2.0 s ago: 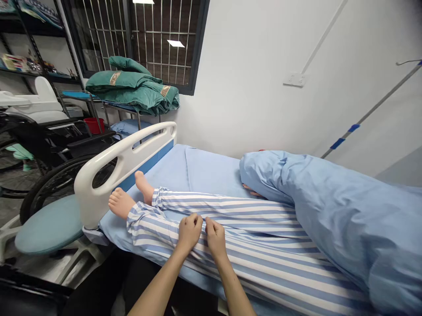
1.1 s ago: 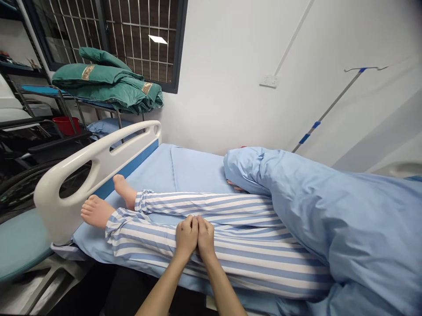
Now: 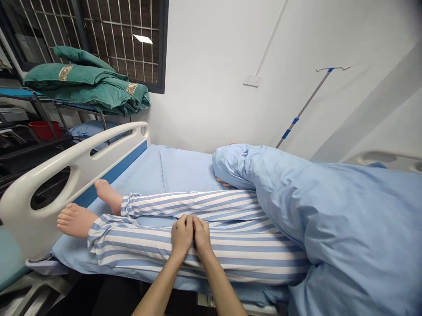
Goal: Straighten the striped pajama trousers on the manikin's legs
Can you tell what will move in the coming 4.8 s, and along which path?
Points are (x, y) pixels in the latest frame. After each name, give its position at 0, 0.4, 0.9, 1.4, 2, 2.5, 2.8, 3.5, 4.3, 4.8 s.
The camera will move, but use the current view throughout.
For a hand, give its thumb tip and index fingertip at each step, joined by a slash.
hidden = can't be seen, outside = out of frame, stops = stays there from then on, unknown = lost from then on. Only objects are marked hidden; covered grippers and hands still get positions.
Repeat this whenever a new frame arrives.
left hand: (190, 216)/(191, 227) (191, 219)/(193, 229) (195, 221)/(195, 231) (212, 219)/(212, 231) (213, 223)/(213, 235) (219, 224)/(218, 235) (230, 217)/(229, 230) (230, 228)/(231, 241) (247, 219)/(249, 232) (246, 223)/(249, 233)
right hand: (194, 215)/(193, 226) (196, 214)/(200, 228) (210, 219)/(213, 234) (217, 217)/(217, 230) (225, 219)/(230, 234) (229, 221)/(230, 236) (235, 220)/(233, 233) (244, 219)/(249, 235) (255, 223)/(253, 235) (257, 217)/(260, 232)

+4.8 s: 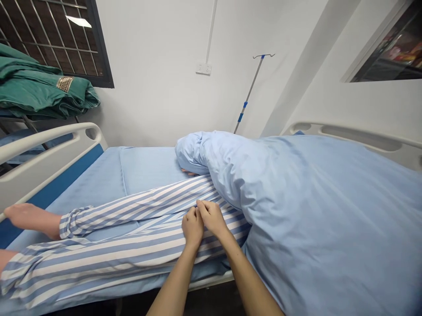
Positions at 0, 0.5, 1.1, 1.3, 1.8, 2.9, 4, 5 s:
striped pajama trousers: (157, 233) (158, 233) (163, 227) (161, 229) (163, 228) (147, 230) (137, 231) (148, 233)
left hand: (197, 208)/(200, 217) (204, 207)/(207, 216) (207, 207)/(210, 212) (208, 210)/(211, 214) (205, 212)/(209, 216) (67, 238)/(73, 244) (56, 231)/(60, 243) (79, 231)/(82, 243)
right hand: (200, 201)/(204, 214) (208, 204)/(208, 217) (211, 203)/(212, 214) (213, 200)/(218, 213) (222, 204)/(226, 214) (161, 209)/(170, 220) (60, 234)/(62, 249) (81, 230)/(83, 247)

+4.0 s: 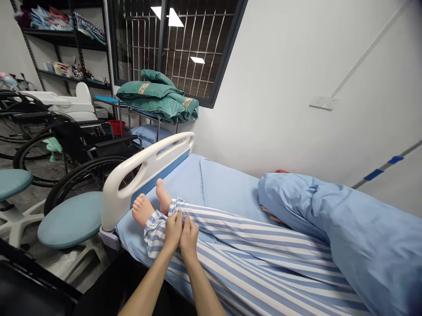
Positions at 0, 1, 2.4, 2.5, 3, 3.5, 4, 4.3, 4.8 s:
striped pajama trousers: (241, 256) (246, 265) (257, 274) (259, 275) (251, 270) (248, 266) (256, 269) (253, 269) (250, 267)
left hand: (183, 211)/(182, 222) (191, 220)/(190, 230) (211, 228)/(207, 239) (222, 225)/(217, 236) (230, 238)/(231, 250) (233, 244)/(231, 254) (270, 250)/(265, 264) (262, 258)/(263, 270) (268, 269)/(266, 280)
right hand: (187, 216)/(182, 227) (199, 222)/(195, 236) (227, 235)/(228, 251) (230, 235)/(230, 250) (237, 235)/(233, 247) (260, 257)/(261, 276) (276, 258)/(269, 273) (277, 257)/(268, 271) (291, 271)/(292, 292)

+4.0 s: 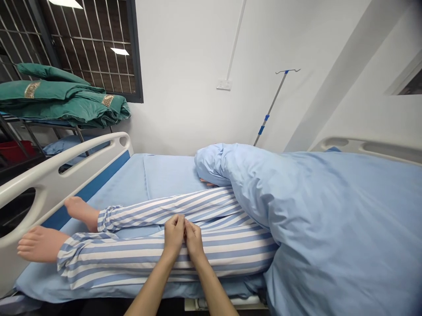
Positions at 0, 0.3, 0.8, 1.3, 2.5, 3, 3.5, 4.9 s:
left hand: (181, 216)/(179, 229) (182, 224)/(184, 233) (189, 230)/(189, 239) (204, 216)/(200, 229) (208, 226)/(208, 237) (220, 219)/(224, 230) (221, 222)/(224, 233) (235, 220)/(238, 227)
right hand: (186, 219)/(185, 233) (185, 218)/(182, 233) (196, 222)/(200, 237) (206, 219)/(204, 232) (218, 218)/(222, 233) (226, 217)/(226, 230) (232, 214)/(237, 229) (242, 215)/(247, 229)

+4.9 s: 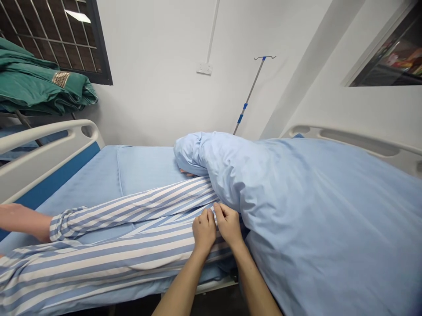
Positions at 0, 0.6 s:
left hand: (209, 210)/(213, 217) (216, 201)/(220, 213)

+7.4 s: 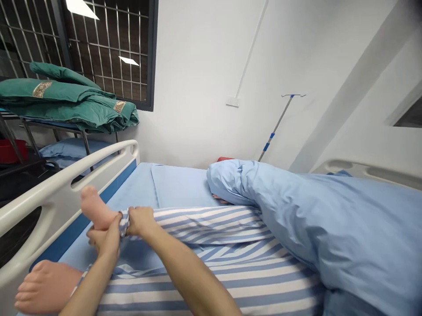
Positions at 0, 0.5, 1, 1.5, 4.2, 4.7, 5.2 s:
manikin leg: (129, 222) (229, 110) (141, 203) (126, 239) (111, 244) stops
manikin leg: (89, 291) (89, 291) (89, 291) (89, 291) (93, 302) (95, 299) (84, 275)
left hand: (123, 208)/(99, 217) (210, 98)/(185, 73) (134, 181)/(106, 188) (120, 228)/(109, 240) outside/(47, 314) outside/(69, 315) (52, 302)/(66, 275)
right hand: (126, 233)/(132, 214) (196, 123)/(199, 122) (135, 202)/(140, 188) (130, 245)/(131, 230) outside/(106, 275) outside/(105, 289) (84, 295)/(100, 260)

